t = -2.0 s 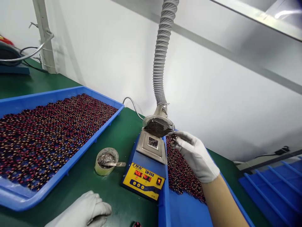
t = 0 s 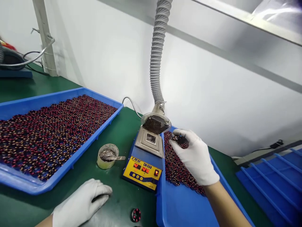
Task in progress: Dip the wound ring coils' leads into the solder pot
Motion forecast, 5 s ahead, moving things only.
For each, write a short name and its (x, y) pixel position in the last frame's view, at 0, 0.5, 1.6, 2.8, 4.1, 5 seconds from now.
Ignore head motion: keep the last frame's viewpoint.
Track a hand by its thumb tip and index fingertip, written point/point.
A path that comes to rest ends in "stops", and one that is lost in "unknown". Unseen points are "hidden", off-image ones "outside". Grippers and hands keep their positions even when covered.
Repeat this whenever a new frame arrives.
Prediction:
red wound ring coil: (181, 139) (199, 186) hidden hidden hidden hidden
red wound ring coil: hidden outside outside (163, 170) (156, 168) (149, 169)
left hand: (106, 196)/(111, 195) (106, 196)/(110, 191) outside (163, 177)/(176, 167) (162, 175)/(167, 163) (152, 167)/(159, 168)
right hand: (173, 139)/(172, 132) (191, 182)/(194, 179) unknown

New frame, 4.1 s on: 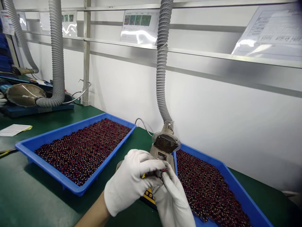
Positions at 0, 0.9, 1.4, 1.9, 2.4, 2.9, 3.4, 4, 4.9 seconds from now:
red wound ring coil: (160, 172) (156, 173) (164, 173) (159, 173) (159, 176) (158, 171) (159, 174) (156, 174) (170, 150)
left hand: (163, 174)/(166, 167) (157, 170)/(161, 170) (162, 182)/(169, 165) (152, 171)/(157, 164) (147, 162)/(150, 156) (158, 166)/(159, 155) (159, 166)/(158, 158) (152, 157)/(150, 150) outside
right hand: (163, 171)/(163, 163) (159, 171)/(160, 161) (169, 171)/(167, 163) (166, 173)/(162, 163) (167, 178)/(162, 168) (155, 177)/(163, 175) (154, 179)/(162, 180) (151, 180)/(158, 179) (163, 149)/(164, 149)

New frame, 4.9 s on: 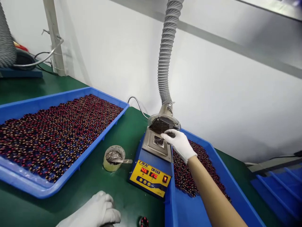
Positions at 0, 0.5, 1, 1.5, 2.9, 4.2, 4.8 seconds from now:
red wound ring coil: (169, 135) (163, 134) (184, 131) (192, 164) (175, 143) (192, 138) (220, 179)
right hand: (162, 133)/(163, 134) (157, 133)/(159, 133) (175, 129)/(175, 128) (194, 173)/(198, 162) (171, 143)/(169, 138) (181, 135)/(181, 131) (225, 177)/(218, 169)

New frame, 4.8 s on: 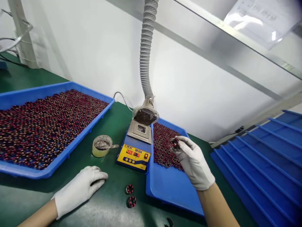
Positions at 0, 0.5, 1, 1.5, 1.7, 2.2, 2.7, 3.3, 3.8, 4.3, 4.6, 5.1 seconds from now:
red wound ring coil: (176, 144) (177, 169) hidden hidden hidden hidden hidden hidden hidden hidden hidden hidden
red wound ring coil: (130, 189) (130, 189) (130, 189) (131, 177) (145, 146) (144, 146) (145, 151) (141, 147) (138, 147) (141, 144) (141, 147) (140, 150)
left hand: (103, 180)/(107, 180) (102, 182)/(107, 179) (104, 182)/(109, 180) (134, 170)/(136, 170) (143, 150)/(149, 148) (147, 152)/(149, 137) (146, 151)/(147, 148) (142, 148)/(143, 142) (131, 137)/(135, 136) (134, 149)/(139, 134) (143, 156)/(149, 141) (129, 136)/(130, 130)
right hand: (177, 141)/(176, 138) (171, 164)/(172, 163) (165, 157)/(162, 151) (163, 159)/(163, 153) (169, 142)/(164, 135) (150, 151)/(151, 144) (165, 141)/(157, 144) (146, 144)/(143, 137) (143, 146)/(140, 140) (147, 143)/(145, 136) (146, 143)/(145, 134) (144, 147)/(139, 144)

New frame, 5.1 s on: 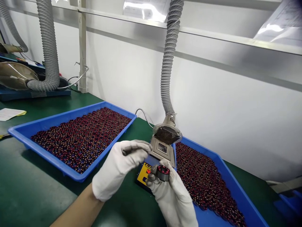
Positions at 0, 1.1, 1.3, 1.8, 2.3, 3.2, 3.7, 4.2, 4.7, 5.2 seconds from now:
red wound ring coil: (163, 173) (157, 173) (163, 171) (158, 169) (161, 165) (168, 143) (170, 140) (171, 139) (178, 151) (177, 149)
left hand: (154, 157)/(156, 151) (163, 163)/(163, 160) (156, 155)/(155, 147) (159, 161)/(159, 148) (135, 139)/(135, 135) (121, 203)/(125, 200) unknown
right hand: (169, 171)/(164, 167) (153, 175)/(158, 179) (156, 175)/(164, 181) (154, 175)/(161, 178) (157, 172)/(168, 167) (162, 141)/(163, 142) (163, 137)/(165, 139) (164, 136)/(166, 138) (180, 153)/(181, 148) (173, 148)/(172, 145)

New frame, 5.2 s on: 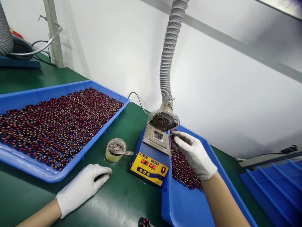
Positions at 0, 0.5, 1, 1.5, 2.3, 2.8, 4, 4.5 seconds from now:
red wound ring coil: (178, 139) (168, 135) (179, 132) (167, 138) (164, 137) (186, 131) (204, 197) hidden
left hand: (108, 176)/(112, 174) (110, 176)/(113, 174) (110, 176)/(113, 174) (109, 177)/(112, 174) (110, 177)/(112, 174) (109, 176)/(112, 173) (108, 171)/(109, 165) (117, 202)/(120, 195)
right hand: (174, 138)/(171, 133) (162, 133)/(161, 132) (170, 131)/(170, 129) (167, 140)/(161, 137) (166, 139)/(160, 138) (178, 129)/(177, 125) (197, 188)/(197, 185) (206, 177)/(203, 173)

